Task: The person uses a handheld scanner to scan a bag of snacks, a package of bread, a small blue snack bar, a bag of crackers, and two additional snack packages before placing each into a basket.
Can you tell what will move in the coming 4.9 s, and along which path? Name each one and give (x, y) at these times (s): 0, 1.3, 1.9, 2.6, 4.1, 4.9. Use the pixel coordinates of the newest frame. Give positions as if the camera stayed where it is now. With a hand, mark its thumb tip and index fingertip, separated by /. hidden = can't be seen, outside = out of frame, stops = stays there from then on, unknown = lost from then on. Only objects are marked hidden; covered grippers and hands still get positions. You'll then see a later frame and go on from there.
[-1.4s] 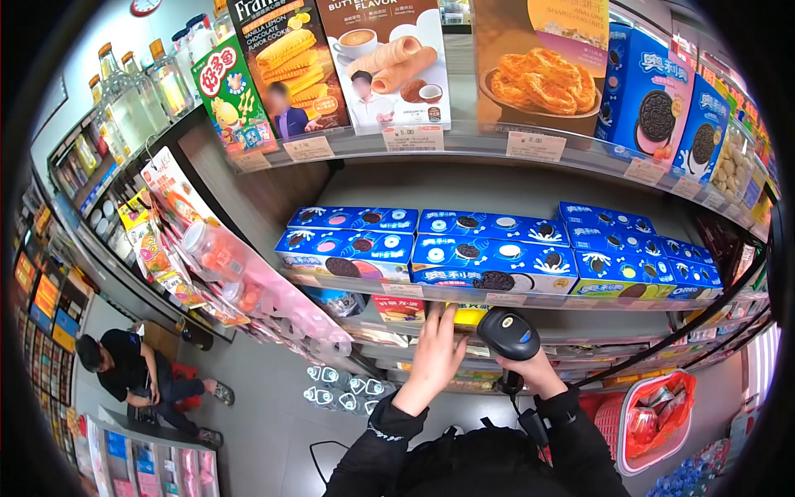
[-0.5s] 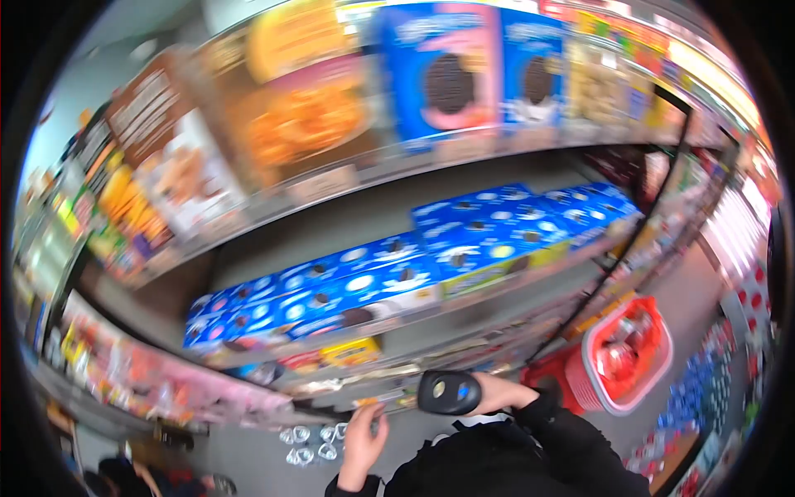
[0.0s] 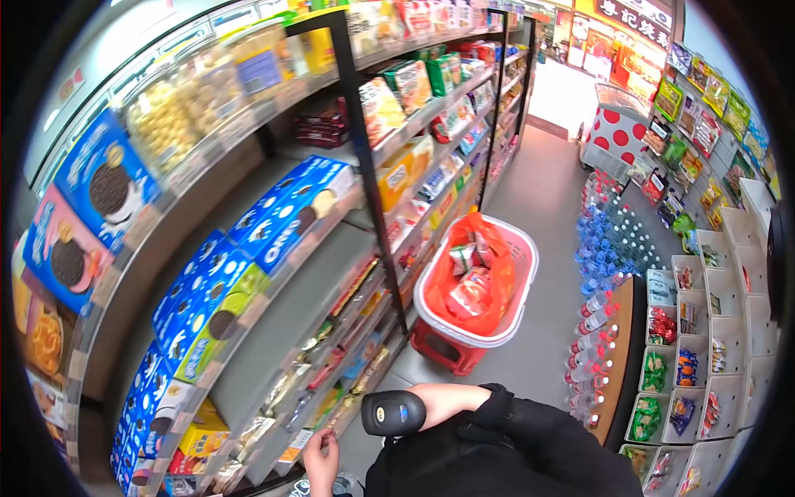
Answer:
black handheld barcode scanner: (393, 413) (555, 322) (544, 303) (552, 316) (569, 281) (580, 306)
green and white snack bag: (465, 258) (465, 258) (465, 258) (469, 247) (490, 308) (517, 352)
left hand: (332, 439)/(329, 433) (486, 369)/(482, 362) (468, 302)/(465, 299) (466, 252)/(463, 244) (471, 327)/(462, 313) (510, 374)/(490, 348)
right hand: (414, 434)/(391, 414) (564, 341)/(550, 322) (543, 318)/(539, 301) (545, 335)/(550, 314) (567, 307)/(557, 277) (583, 332)/(569, 300)

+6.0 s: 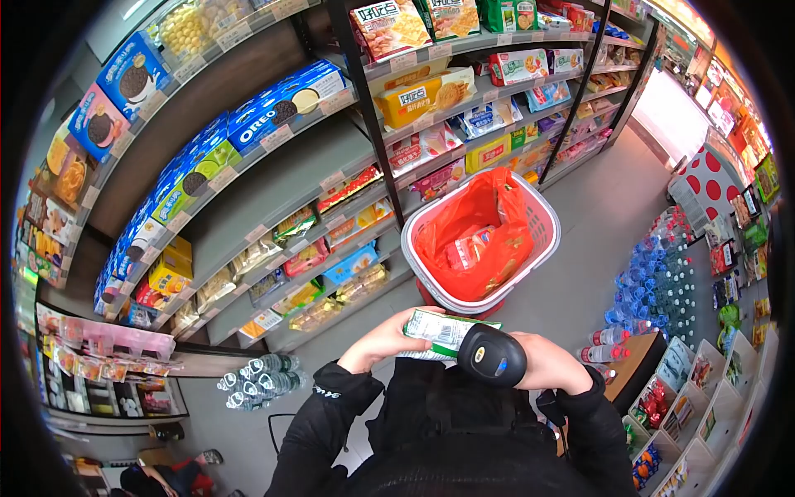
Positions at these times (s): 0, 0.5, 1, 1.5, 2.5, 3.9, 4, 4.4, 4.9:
black handheld barcode scanner: (491, 357) (549, 306) (523, 313) (371, 314) (236, 276) (507, 325) (525, 332) (547, 337) (489, 293)
green and white snack bag: (445, 335) (443, 358) (381, 326) (315, 321) (198, 254) (199, 246) stops
left hand: (432, 347)/(442, 313) (384, 373)/(401, 321) (364, 379)/(360, 341) (314, 369)/(318, 348) (190, 260)/(190, 242) (375, 315)/(382, 300) (394, 320)/(401, 306) (418, 321)/(425, 310) (372, 276)/(380, 268)
right hand: (502, 378)/(494, 351) (541, 333)/(525, 306) (509, 345)/(492, 309) (364, 352)/(348, 295) (232, 303)/(231, 271) (507, 361)/(496, 314) (523, 363)/(515, 319) (542, 364)/(540, 325) (478, 322)/(482, 282)

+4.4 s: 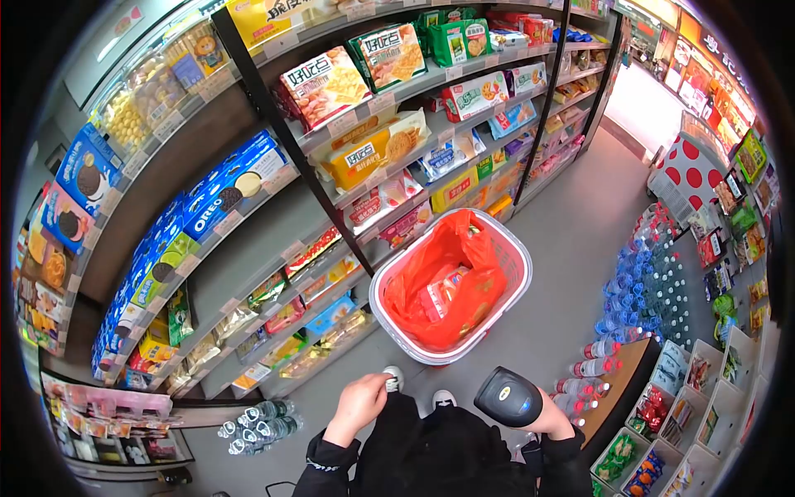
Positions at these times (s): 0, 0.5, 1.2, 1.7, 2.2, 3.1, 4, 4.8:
black handheld barcode scanner: (508, 398) (443, 366) (425, 359) (476, 330) (564, 324) (583, 310) (588, 313) (535, 291)
green and white snack bag: hidden hidden hidden hidden (472, 241) (461, 271) (457, 254) (414, 262)
left hand: (383, 388)/(389, 377) (339, 344)/(346, 336) (344, 312)/(352, 305) (405, 285)/(412, 278) (464, 241)/(460, 241) (473, 261)/(461, 257) (462, 257)/(460, 257) (398, 283)/(390, 269)
right hand: (504, 424)/(501, 386) (432, 395)/(437, 354) (404, 384)/(425, 345) (463, 352)/(474, 318) (554, 342)/(555, 317) (580, 327)/(577, 302) (582, 327)/(582, 305) (530, 311)/(529, 287)

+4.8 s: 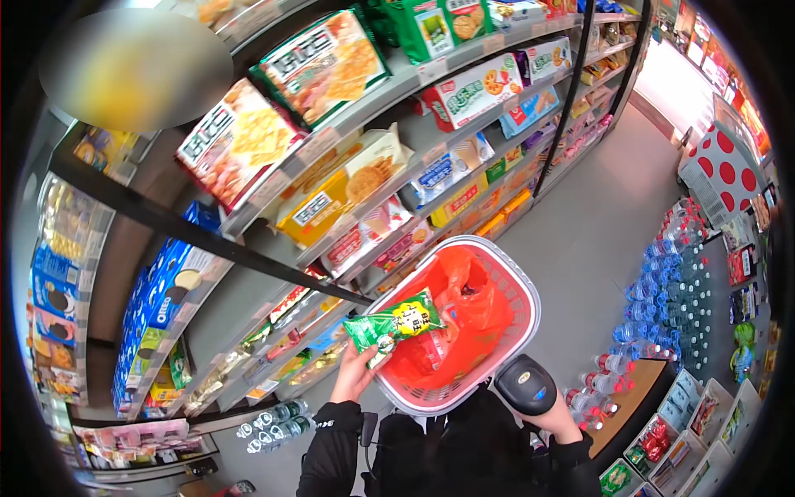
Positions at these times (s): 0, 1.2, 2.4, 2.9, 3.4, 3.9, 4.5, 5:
black handheld barcode scanner: (525, 385) (350, 442) (299, 486) (301, 490) (299, 470) (304, 470) (334, 476) (314, 476)
green and white snack bag: (395, 322) (285, 422) (264, 461) (277, 459) (265, 458) (266, 440) (274, 441) (245, 417)
left hand: (376, 349)/(368, 329) (252, 421)/(272, 397) outside (294, 494)/(281, 446) (254, 485)/(268, 448) (268, 461)/(280, 432) (276, 459)/(294, 434) (257, 427)/(242, 409)
right hand: (512, 411)/(521, 376) (337, 464)/(348, 427) outside/(291, 464) outside/(289, 468) outside/(290, 453) (304, 493)/(288, 445) (334, 496)/(317, 460) outside/(314, 474)

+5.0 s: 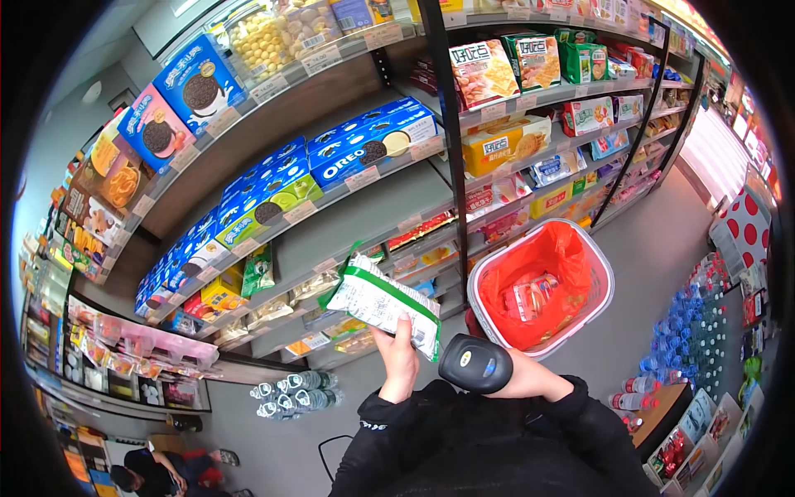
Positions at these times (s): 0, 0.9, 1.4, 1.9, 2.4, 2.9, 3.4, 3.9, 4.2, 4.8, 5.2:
black handheld barcode scanner: (475, 365) (507, 361) (499, 363) (433, 356) (334, 297) (312, 277) (303, 253) (304, 268) (301, 265) (400, 281) (502, 322)
green and white snack bag: (385, 304) (420, 328) (454, 351) (405, 343) (329, 293) (297, 280) (302, 271) (300, 263) (298, 258) (295, 248) (295, 248)
left hand: (404, 314)/(379, 298) (419, 340)/(434, 324) (433, 352)/(450, 345) (376, 341)/(382, 329) (311, 289)/(327, 286) (270, 254)/(290, 255) (285, 246)/(290, 237) (294, 272)/(296, 255) (287, 263)/(288, 252) (342, 287)/(348, 275) (434, 307)/(441, 299)
right hand: (482, 393)/(472, 365) (503, 393)/(496, 352) (491, 400)/(478, 354) (436, 386)/(410, 337) (335, 320)/(321, 275) (309, 301)/(304, 269) (298, 275)/(301, 251) (302, 290)/(302, 267) (299, 287)/(298, 262) (394, 304)/(396, 282) (499, 348)/(501, 314)

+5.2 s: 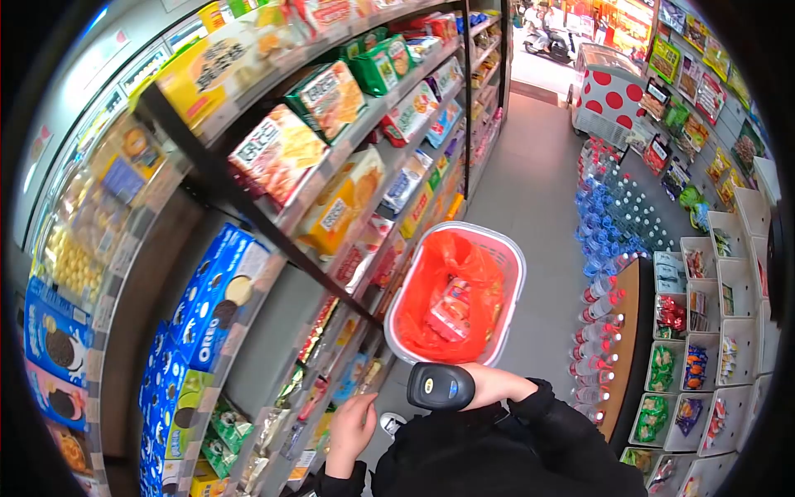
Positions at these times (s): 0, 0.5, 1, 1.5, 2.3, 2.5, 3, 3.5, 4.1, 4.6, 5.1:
black handheld barcode scanner: (440, 386) (539, 340) (569, 349) (583, 368) (574, 369) (569, 370) (566, 365) (560, 338) (550, 323) (546, 341) (551, 349)
red and clear bread package: (452, 308) (452, 308) (452, 308) (451, 308) (454, 311) (451, 314) (448, 314) (438, 316) (415, 347) (443, 423) (470, 447)
left hand: (373, 407)/(375, 397) (442, 356)/(441, 348) (456, 292)/(454, 288) (478, 306)/(469, 304) (459, 298)/(440, 279) (448, 298)/(419, 291) (446, 311)/(435, 301) (427, 308)/(415, 294) (337, 369)/(355, 363) (358, 468)/(372, 464) outside/(426, 496)
right hand: (453, 409)/(434, 381) (544, 361)/(533, 334) (566, 367)/(563, 346) (574, 385)/(578, 366) (566, 389)/(569, 368) (561, 389)/(564, 369) (560, 386)/(562, 365) (557, 361)/(555, 335) (553, 349)/(538, 316) (554, 362)/(528, 340) (567, 358)/(542, 351)

